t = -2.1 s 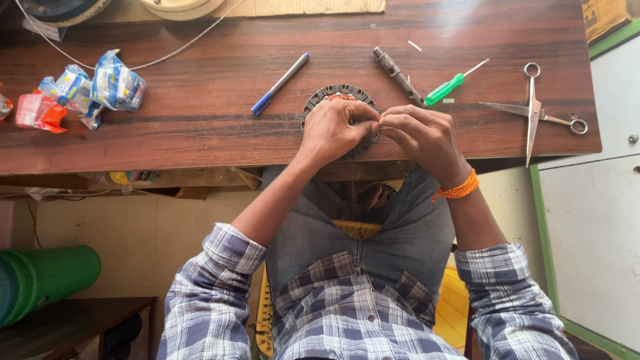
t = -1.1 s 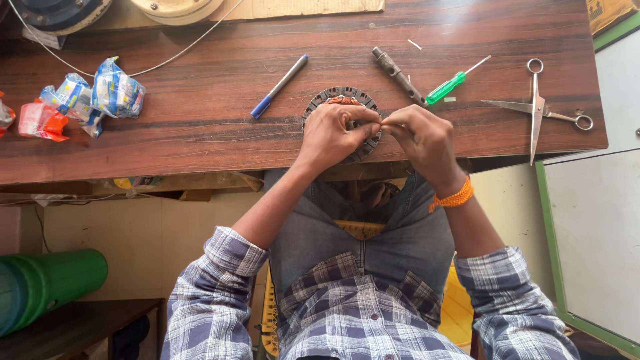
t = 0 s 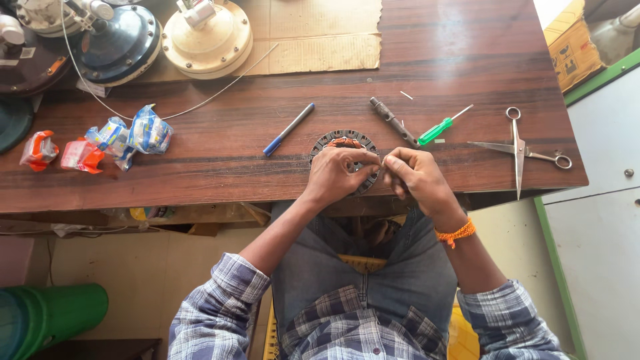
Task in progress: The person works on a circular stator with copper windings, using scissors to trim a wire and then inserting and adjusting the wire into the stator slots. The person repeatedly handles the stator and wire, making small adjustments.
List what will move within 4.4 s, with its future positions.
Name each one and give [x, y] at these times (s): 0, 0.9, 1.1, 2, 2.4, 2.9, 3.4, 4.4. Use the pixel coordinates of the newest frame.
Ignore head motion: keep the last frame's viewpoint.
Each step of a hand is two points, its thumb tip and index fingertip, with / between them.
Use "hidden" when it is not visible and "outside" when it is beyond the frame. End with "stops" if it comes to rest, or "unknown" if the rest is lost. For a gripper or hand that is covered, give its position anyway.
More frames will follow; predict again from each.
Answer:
right hand: [387, 159]/[382, 168] [386, 165]/[385, 167] [397, 154]/[389, 159] [398, 159]/[394, 155] [386, 171]/[388, 163] [392, 172]/[393, 157] [399, 161]/[401, 156] [407, 161]/[410, 146]

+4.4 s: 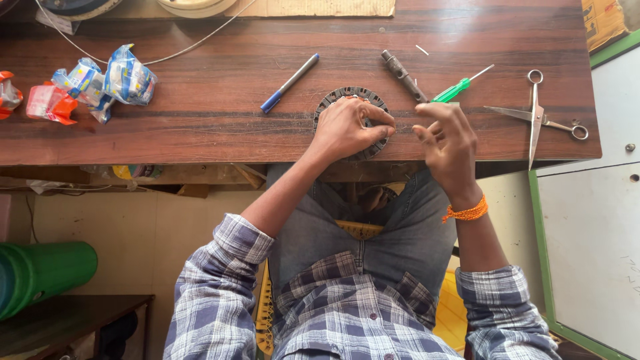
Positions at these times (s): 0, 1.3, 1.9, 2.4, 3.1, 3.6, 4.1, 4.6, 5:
right hand: [415, 126]/[420, 109] [402, 134]/[400, 128] [415, 121]/[409, 122] [407, 134]/[407, 133] [402, 135]/[403, 130] [412, 118]/[402, 128] [401, 134]/[395, 130] [402, 132]/[398, 141] [397, 137]/[399, 131]

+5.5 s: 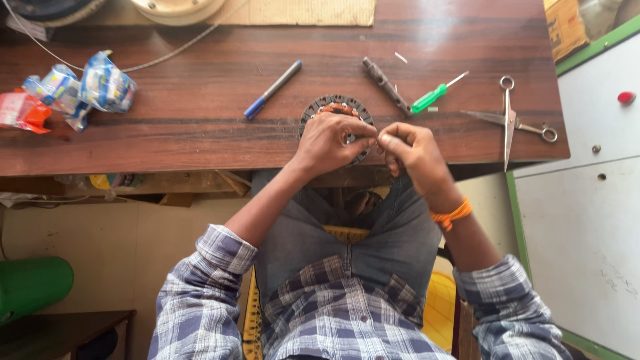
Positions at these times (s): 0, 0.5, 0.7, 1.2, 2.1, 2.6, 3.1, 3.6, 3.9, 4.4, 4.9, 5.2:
right hand: [381, 136]/[378, 143] [378, 142]/[378, 136] [376, 142]/[381, 132] [386, 131]/[379, 146] [388, 125]/[379, 141] [383, 139]/[382, 134] [389, 130]/[383, 126] [383, 134]/[387, 128] [383, 132]/[381, 134] [382, 133]/[375, 140] [376, 131]/[380, 115] [375, 142]/[378, 136]

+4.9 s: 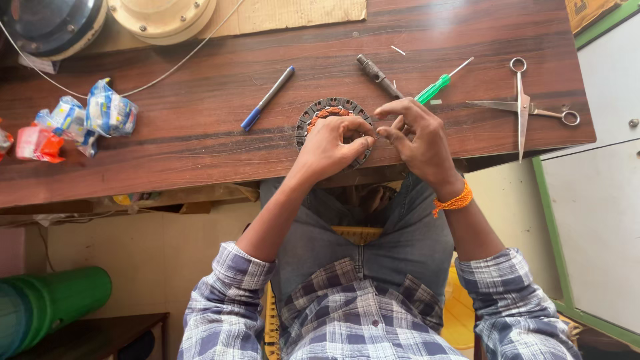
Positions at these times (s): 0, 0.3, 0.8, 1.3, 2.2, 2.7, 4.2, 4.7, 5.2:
thin copper wire: [375, 134] [374, 137] [381, 141] [382, 136] [387, 140] [388, 139] [388, 137] [386, 142] [387, 137]
left hand: [369, 143]/[370, 135] [368, 143]/[369, 137] [374, 148]/[375, 138] [376, 144]/[378, 135] [379, 147]/[384, 136] [383, 142]/[386, 136] [379, 146]/[381, 139] stops
right hand: [378, 129]/[381, 112] [378, 141]/[381, 134] [384, 135]/[384, 151] [391, 135]/[386, 132] [400, 129]/[393, 135] [405, 142]/[392, 137] [395, 136]/[397, 124] [389, 147]/[389, 140] [393, 132]/[395, 121]

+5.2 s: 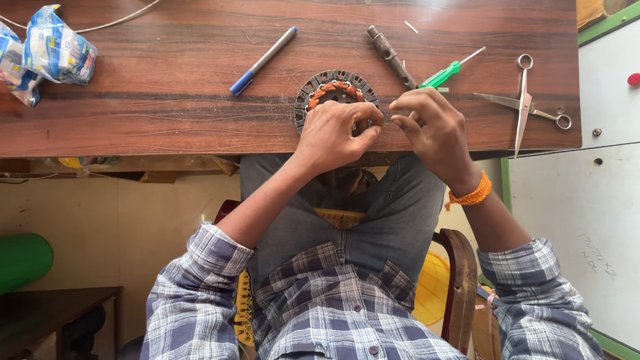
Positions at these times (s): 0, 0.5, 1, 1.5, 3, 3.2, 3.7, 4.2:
right hand: [393, 117]/[397, 105] [387, 129]/[389, 122] [393, 123]/[395, 111] [387, 124]/[389, 125] [389, 125]/[390, 125] [391, 118]/[383, 140] [394, 131]/[391, 125] [404, 119]/[399, 111]

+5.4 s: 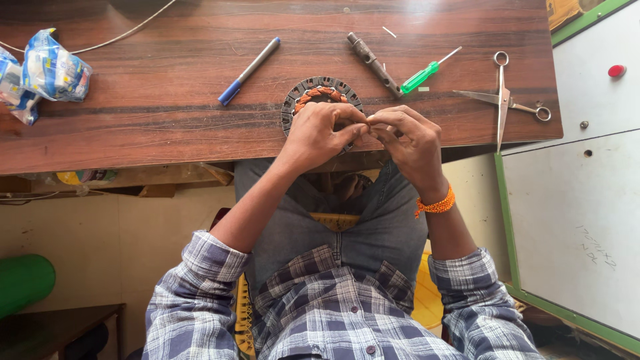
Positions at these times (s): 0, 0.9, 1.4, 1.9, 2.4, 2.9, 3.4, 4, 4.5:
metal scissors: [503, 100] [503, 100] [503, 100] [544, 130] [397, 176] [372, 158] [369, 150] [372, 143] [475, 93]
thin copper wire: [367, 124] [370, 130] [356, 130] [363, 129] [357, 128] [362, 128] [354, 126] stops
left hand: [367, 129]/[366, 122] [362, 131]/[361, 126] [352, 132]/[349, 129] [359, 130]/[355, 127] [351, 129]/[350, 124] [357, 128]/[354, 124] [352, 127]/[349, 121] [350, 128]/[349, 119] [351, 121]/[353, 120]
right hand: [372, 126]/[371, 116] [387, 132]/[383, 131] [517, 113]/[521, 87] [535, 157]/[543, 120] [386, 191]/[387, 181] [367, 177]/[371, 146] [367, 174]/[370, 139] [369, 166]/[372, 135] [463, 106]/[472, 89]

